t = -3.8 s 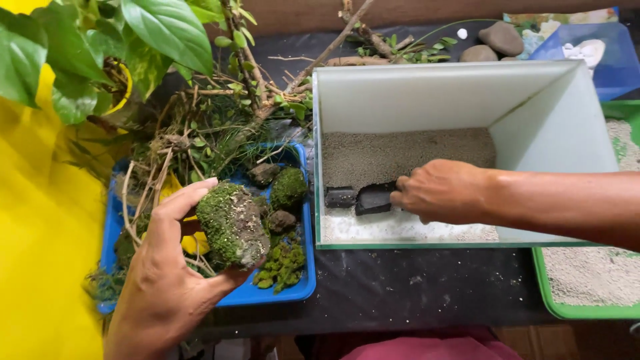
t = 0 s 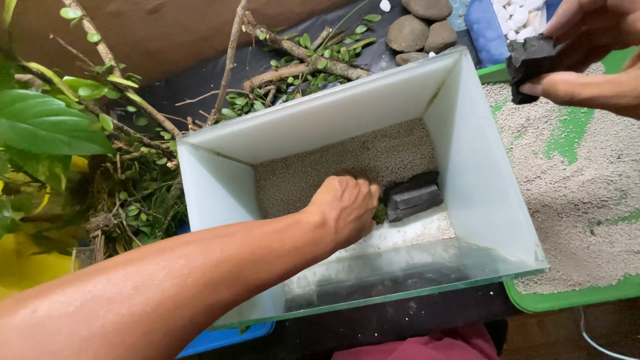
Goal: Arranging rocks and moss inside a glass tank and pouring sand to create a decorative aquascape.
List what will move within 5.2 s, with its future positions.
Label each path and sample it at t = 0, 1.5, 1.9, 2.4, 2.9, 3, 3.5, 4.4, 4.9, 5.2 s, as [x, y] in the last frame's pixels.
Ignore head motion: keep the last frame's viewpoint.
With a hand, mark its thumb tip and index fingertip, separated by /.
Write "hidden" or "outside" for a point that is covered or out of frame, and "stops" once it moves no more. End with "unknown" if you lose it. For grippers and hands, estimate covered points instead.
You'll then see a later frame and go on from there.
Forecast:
small rough charcoal lump: [530, 66] [389, 162] [154, 329] [153, 308] [171, 275] [170, 270] [196, 263] [224, 274] [228, 273] [217, 272]
broken black charcoal fragment: hidden hidden hidden hidden hidden hidden [261, 237] hidden hidden [346, 203]
left hand: [371, 204]/[356, 205] [239, 230]/[231, 240] [124, 337]/[141, 317] [66, 340]/[132, 276] [129, 284]/[161, 240] [125, 280]/[161, 238] [171, 274]/[190, 243] [208, 281]/[225, 254] [214, 278]/[230, 253] [205, 278]/[212, 259]
right hand: [528, 90]/[549, 42] [389, 209]/[361, 146] [164, 321]/[155, 317] [149, 312]/[137, 298] [160, 281]/[149, 270] [159, 275]/[152, 267] [255, 264]/[259, 234] [308, 220]/[316, 220] [307, 222]/[316, 216] [346, 196]/[357, 187]

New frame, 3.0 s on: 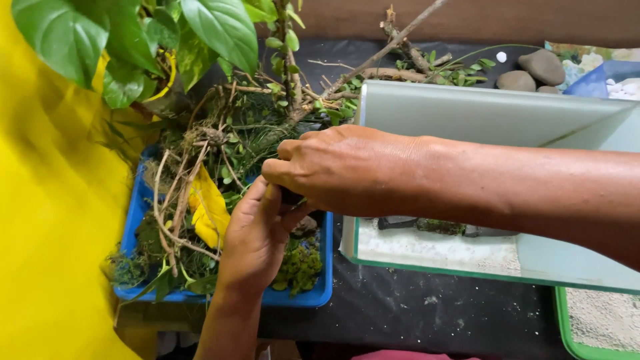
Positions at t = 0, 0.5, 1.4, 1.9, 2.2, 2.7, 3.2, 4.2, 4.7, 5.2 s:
flat black charcoal chunk: [396, 223] [396, 223] [396, 223] [396, 223] [396, 223] [396, 223] [396, 223] [396, 223] [396, 223] [381, 219]
small rough charcoal lump: [290, 196] [296, 202] [307, 224] [307, 225] [298, 220] [292, 192] [341, 175] hidden hidden [280, 172]
broken black charcoal fragment: hidden [418, 189] hidden hidden [439, 201] hidden hidden [508, 204] stops
left hand: [273, 183]/[299, 162] [288, 201]/[300, 181] [304, 223]/[315, 206] [307, 223]/[316, 208] [300, 220]/[298, 208] [312, 208]/[294, 171] [348, 179]/[343, 137] [287, 188]/[276, 177] [327, 179]/[315, 175] [313, 228]/[313, 215]
right hand: [299, 193]/[286, 184] [421, 207]/[433, 181] [390, 205]/[393, 209] [397, 205]/[401, 204] [450, 192]/[459, 188] [507, 164]/[506, 171] [457, 185]/[451, 141] [486, 147]/[479, 105] [483, 181]/[467, 188] [395, 213]/[423, 212]

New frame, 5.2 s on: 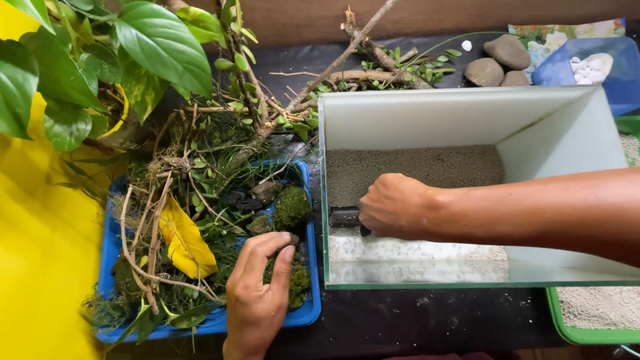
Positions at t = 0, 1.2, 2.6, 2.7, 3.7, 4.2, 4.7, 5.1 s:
flat black charcoal chunk: [366, 226] [373, 218] [377, 212] [378, 211] hidden hidden [381, 209] [381, 209]
left hand: [289, 253]/[289, 238] [340, 302]/[319, 231] [347, 295]/[336, 233] [347, 296]/[337, 234] [350, 295]/[336, 233] [349, 295]/[337, 232] [354, 274]/[337, 209] [454, 223]/[463, 207]
right hand: [378, 220]/[405, 217] [398, 212]/[424, 226] [414, 205]/[435, 220] [415, 205]/[435, 219] [363, 208]/[382, 223] [382, 233]/[384, 237] [432, 151]/[459, 155] [530, 157]/[527, 152]

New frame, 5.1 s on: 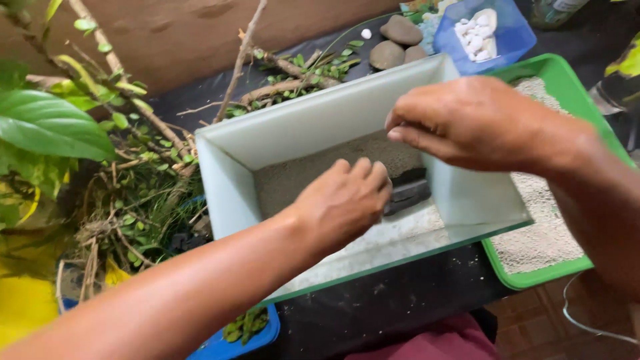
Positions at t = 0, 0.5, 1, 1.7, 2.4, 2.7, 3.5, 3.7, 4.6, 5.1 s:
left hand: [374, 212]/[377, 194] [399, 201]/[418, 187] [328, 171]/[339, 175] [243, 295]/[248, 256] [237, 292]/[254, 258] [238, 285]/[255, 257] [240, 282]/[258, 255] [240, 287]/[257, 257] [230, 290]/[253, 256] [233, 292]/[255, 258]
right hand: [393, 140]/[396, 134] [402, 140]/[407, 137] [506, 99]/[500, 94] [513, 207]/[499, 175] [537, 174]/[546, 160] [512, 215]/[522, 201] [517, 159]/[521, 169] [557, 97]/[584, 123] [301, 175]/[313, 170] [281, 187]/[291, 195]

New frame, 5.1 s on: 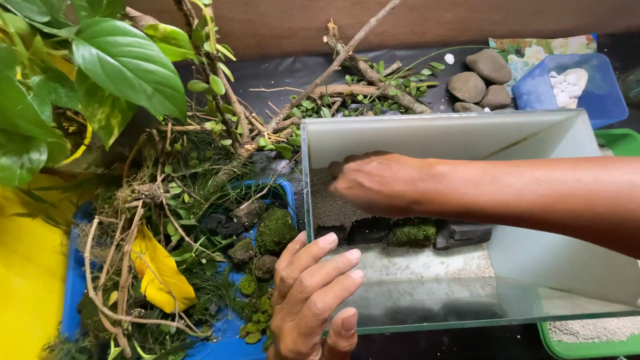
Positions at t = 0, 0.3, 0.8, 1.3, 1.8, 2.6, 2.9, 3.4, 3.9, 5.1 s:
right hand: [347, 194]/[352, 204] [374, 207]/[341, 209] [409, 206]/[391, 208] [404, 226]/[367, 220] [407, 233]/[365, 217] [411, 231]/[373, 219] [416, 230]/[384, 220] [411, 233]/[370, 219] [380, 225]/[376, 214] [448, 194]/[461, 201]

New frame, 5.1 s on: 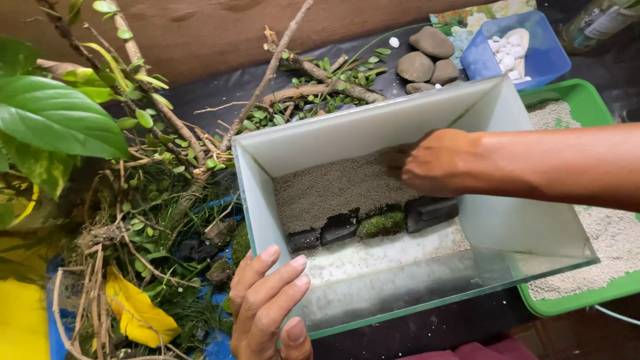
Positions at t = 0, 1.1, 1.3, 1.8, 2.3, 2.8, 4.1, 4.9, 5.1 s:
left hand: [292, 322]/[305, 282] [290, 324]/[303, 285] [291, 325]/[304, 283] [286, 314]/[294, 274] [264, 313]/[268, 270] [251, 313]/[258, 272] [277, 317]/[283, 276] [290, 323]/[298, 282] [293, 320]/[301, 280]
right hand: [409, 176]/[425, 181] [406, 168]/[452, 154] [483, 113]/[511, 116] [572, 164]/[574, 177] [557, 183]/[548, 167] [529, 256]/[511, 231] [526, 265]/[512, 236] [531, 179]/[534, 201] [542, 165]/[555, 187]

